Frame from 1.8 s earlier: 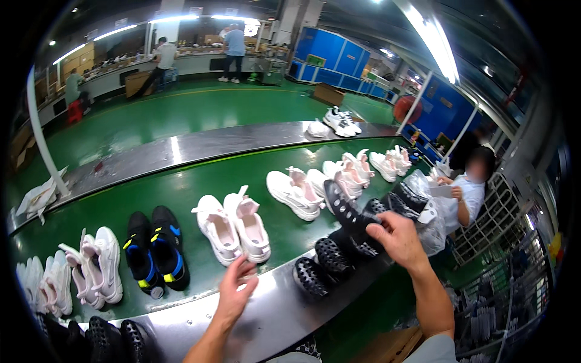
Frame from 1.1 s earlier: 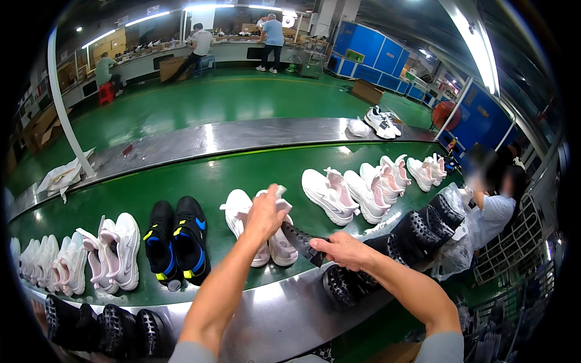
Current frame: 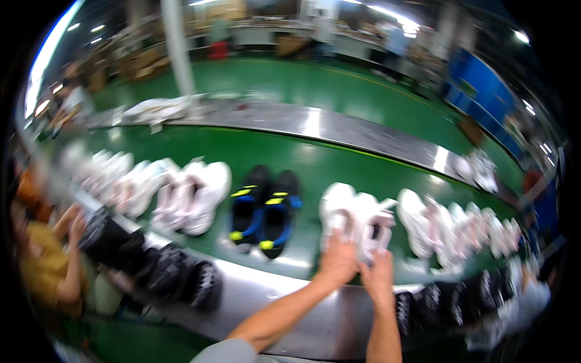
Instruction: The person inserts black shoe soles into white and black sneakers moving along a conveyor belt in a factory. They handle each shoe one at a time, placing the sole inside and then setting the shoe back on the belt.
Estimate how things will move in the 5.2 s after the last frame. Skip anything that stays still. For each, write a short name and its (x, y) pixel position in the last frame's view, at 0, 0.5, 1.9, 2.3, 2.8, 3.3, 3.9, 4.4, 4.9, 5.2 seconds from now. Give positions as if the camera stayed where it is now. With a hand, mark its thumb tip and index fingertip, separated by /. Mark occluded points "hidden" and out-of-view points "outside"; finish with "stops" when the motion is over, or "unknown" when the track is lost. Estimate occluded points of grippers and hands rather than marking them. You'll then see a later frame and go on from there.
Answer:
white and pink sneaker: (338, 216) (338, 216) (348, 215) (343, 232) (344, 235) (348, 227) (344, 237) (342, 238) (339, 236) (346, 241)
white and pink sneaker: (372, 227) (380, 228) (380, 228) (380, 228) (380, 228) (379, 231) (388, 234) stops
black perforated shoe insert: (100, 233) (105, 233) (362, 268) (360, 245) (356, 234) (352, 225) hidden hidden hidden hidden
left hand: (359, 257)/(353, 229) (120, 251)/(110, 243) (355, 232)/(351, 220) (362, 217)/(357, 212) (365, 217)/(355, 215) (341, 231)/(343, 214) (336, 238)/(334, 226) (350, 249)/(356, 243) (342, 255)/(352, 239) (333, 257)/(330, 246)
right hand: (364, 266)/(380, 249) (348, 262)/(354, 250) (361, 279)/(373, 283) (368, 249)/(381, 250) (349, 233)/(352, 231) (373, 261)/(378, 256) (353, 240)/(348, 228) (373, 223)/(365, 229) (375, 216)/(368, 223) (374, 220)/(368, 216)

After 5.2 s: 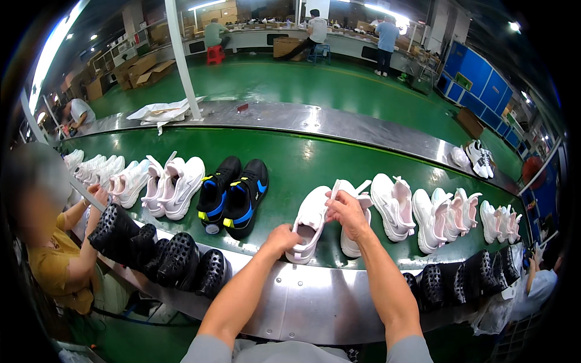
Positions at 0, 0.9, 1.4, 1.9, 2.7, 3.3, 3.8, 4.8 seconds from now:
white and pink sneaker: (310, 224) (321, 276) (325, 289) (324, 292) (307, 275) (304, 273) (310, 214) (310, 214)
left hand: (297, 240)/(295, 230) (293, 269)/(316, 256) (303, 281)/(326, 262) (297, 285)/(311, 258) (301, 301)/(305, 293) (305, 323)/(313, 309) (339, 228)/(331, 209) (348, 227)/(357, 216)
right hand: (330, 200)/(327, 198) (330, 275)/(332, 275) (323, 283)/(329, 284) (321, 276)/(331, 277) (311, 306)/(318, 285) (333, 289)/(336, 276) (353, 221)/(366, 200) (349, 225)/(359, 213)

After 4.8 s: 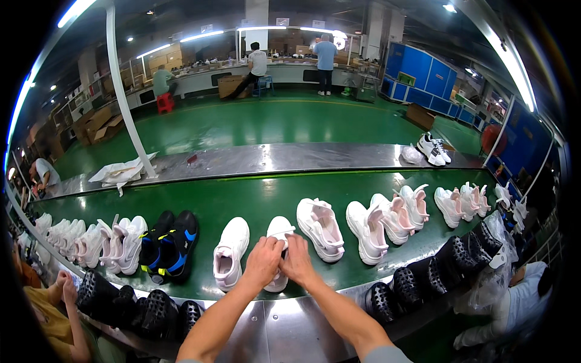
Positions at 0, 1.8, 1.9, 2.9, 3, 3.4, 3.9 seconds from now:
white and pink sneaker: (279, 251) (286, 265) (286, 265) (279, 256) (278, 255) (258, 246) (248, 248)
left hand: (276, 258)/(281, 246) (270, 285)/(264, 289) (270, 284)/(264, 288) (274, 260)/(274, 256) (273, 260)/(274, 255) (228, 268)/(223, 262) (338, 254)/(340, 246)
right hand: (279, 255)/(286, 242) (289, 252)/(290, 264) (288, 255)/(289, 268) (285, 268)/(294, 263) (281, 268)/(288, 264) (261, 257)/(265, 256) (363, 248)/(371, 244)

